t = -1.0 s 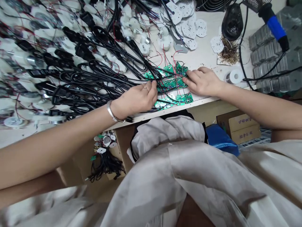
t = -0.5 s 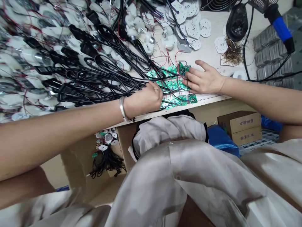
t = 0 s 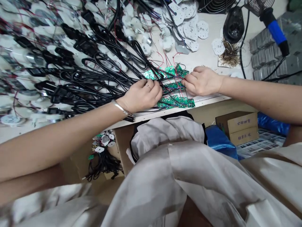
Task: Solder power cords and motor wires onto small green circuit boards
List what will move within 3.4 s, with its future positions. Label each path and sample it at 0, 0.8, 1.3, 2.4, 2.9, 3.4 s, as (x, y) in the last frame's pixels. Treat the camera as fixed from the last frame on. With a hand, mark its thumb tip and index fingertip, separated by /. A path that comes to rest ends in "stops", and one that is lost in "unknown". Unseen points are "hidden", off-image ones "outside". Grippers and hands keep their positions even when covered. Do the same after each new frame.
bunch of black power cords with green boards: (113, 76) (112, 76) (111, 74) (112, 71) (110, 71) (116, 81)
left hand: (156, 94)/(159, 89) (160, 91)/(159, 91) (160, 89)/(157, 91) (163, 91)/(158, 93) (165, 91)/(161, 91) (99, 112)/(104, 97)
right hand: (184, 88)/(183, 84) (187, 87)/(186, 83) (179, 86)/(179, 84) (170, 94)/(170, 93) (173, 94)/(173, 93) (146, 66)/(148, 63)

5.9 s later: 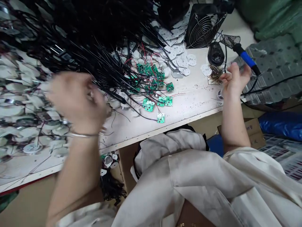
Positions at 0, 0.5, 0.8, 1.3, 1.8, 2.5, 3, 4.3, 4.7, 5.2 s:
blue-handled soldering iron: (247, 59) (247, 88) (201, 82) (206, 81) (184, 119) (197, 85) (204, 90) (224, 98) (227, 103) (203, 126)
small green circuit board with cord: (161, 117) hidden hidden hidden (158, 125) (161, 120) stops
white LED plate: hidden hidden hidden (190, 80) (173, 116) (173, 113) stops
right hand: (221, 58)/(217, 54) (243, 68)/(245, 62) (194, 73)/(190, 69) (192, 83)/(199, 71) (174, 120)/(175, 110) (190, 79)/(187, 74) (197, 86)/(194, 80) (219, 88)/(218, 87) (221, 92)/(220, 90) (190, 120)/(189, 119)

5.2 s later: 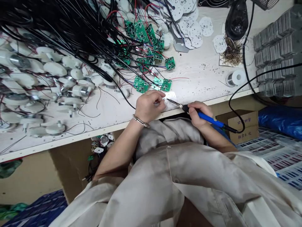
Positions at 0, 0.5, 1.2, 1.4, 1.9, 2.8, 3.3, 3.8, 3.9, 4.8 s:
blue-handled soldering iron: (204, 117) (201, 116) (200, 116) (200, 116) (202, 113) (202, 110) (208, 112) (189, 113) (190, 114) (187, 118)
small green circuit board with cord: (157, 103) (156, 103) (156, 103) (156, 103) (156, 103) (156, 103) (157, 104) (148, 116) stops
left hand: (161, 101)/(160, 104) (160, 102)/(160, 105) (160, 102)/(160, 104) (160, 102)/(160, 104) (160, 102)/(161, 105) (161, 102)/(161, 105) (161, 103)/(161, 105) (136, 106)/(138, 103) (100, 101)/(104, 98) (112, 99)/(113, 100)
right hand: (190, 109)/(188, 108) (185, 110)/(184, 109) (185, 110)/(183, 109) (186, 110)/(184, 109) (187, 107)/(184, 106) (188, 104)/(185, 104) (199, 102)/(194, 95) (182, 108)/(179, 103) (182, 108)/(179, 102) (179, 108)/(176, 104)

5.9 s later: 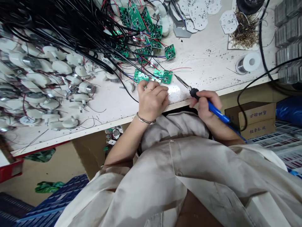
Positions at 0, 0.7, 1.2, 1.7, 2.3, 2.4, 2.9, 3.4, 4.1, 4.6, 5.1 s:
blue-handled soldering iron: (214, 110) (210, 105) (211, 104) (216, 104) (245, 96) (246, 92) (242, 80) (241, 78) (203, 105) (201, 104) (192, 109)
left hand: (166, 93)/(167, 96) (166, 94)/(167, 99) (165, 94)/(167, 98) (167, 99)/(167, 96) (150, 102)/(156, 98) (154, 101)/(160, 99) (158, 105)/(165, 101) (156, 100)/(159, 99) (160, 96)/(162, 94) (166, 90)/(164, 97) (167, 91)/(167, 94)
right hand: (198, 98)/(192, 93) (195, 97)/(188, 99) (195, 97)/(189, 99) (203, 95)/(196, 97) (247, 75)/(237, 74) (249, 70)/(240, 69) (241, 61)/(238, 55) (239, 59)/(236, 55) (193, 97)/(195, 86) (191, 97)/(192, 87) (182, 100)/(180, 93)

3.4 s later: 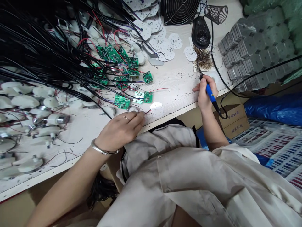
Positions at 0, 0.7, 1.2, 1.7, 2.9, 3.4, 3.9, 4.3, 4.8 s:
blue-handled soldering iron: (209, 92) (183, 119) (182, 117) (176, 123) (192, 115) (199, 114) (207, 102) (180, 60) (179, 60)
small green circuit board with cord: hidden hidden (136, 131) hidden hidden hidden hidden hidden (92, 149)
white LED plate: (156, 109) (156, 109) (156, 109) (158, 108) (158, 109) (158, 109) (152, 112) (116, 123) (111, 126)
left hand: (140, 121)/(143, 119) (143, 116)/(146, 113) (148, 110)/(148, 116) (150, 110)/(151, 112) (150, 112)/(152, 115) (150, 112)/(152, 114) (141, 121)/(144, 120) (104, 133)/(104, 129) (150, 112)/(146, 106)
right hand: (204, 79)/(201, 76) (173, 113)/(174, 104) (172, 113)/(171, 105) (165, 117)/(162, 111) (178, 110)/(172, 111) (188, 107)/(180, 108) (198, 92)/(199, 82) (173, 64)/(172, 42) (175, 59)/(170, 42)

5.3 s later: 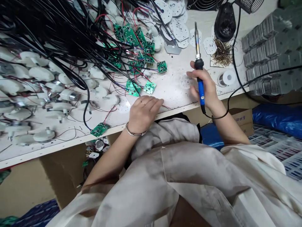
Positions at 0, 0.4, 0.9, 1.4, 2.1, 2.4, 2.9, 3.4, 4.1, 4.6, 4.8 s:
blue-handled soldering iron: (201, 90) (188, 102) (178, 108) (183, 107) (212, 114) (206, 114) (201, 115) (201, 114) (234, 103) (225, 90) (225, 89)
white LED plate: (190, 82) (175, 96) (164, 106) (165, 105) (168, 100) stops
left hand: (160, 106)/(163, 105) (157, 104)/(156, 105) (156, 106)/(156, 108) (156, 108)/(156, 110) (161, 106)/(161, 108) stops
right hand: (191, 86)/(190, 73) (175, 99)/(179, 84) (172, 105)/(161, 100) (176, 107)/(167, 104) (202, 104)/(193, 95) (190, 105)/(184, 107) (186, 108)/(181, 108) (186, 108)/(180, 109) (231, 86)/(224, 81) (223, 77)/(220, 69) (222, 77)/(220, 70)

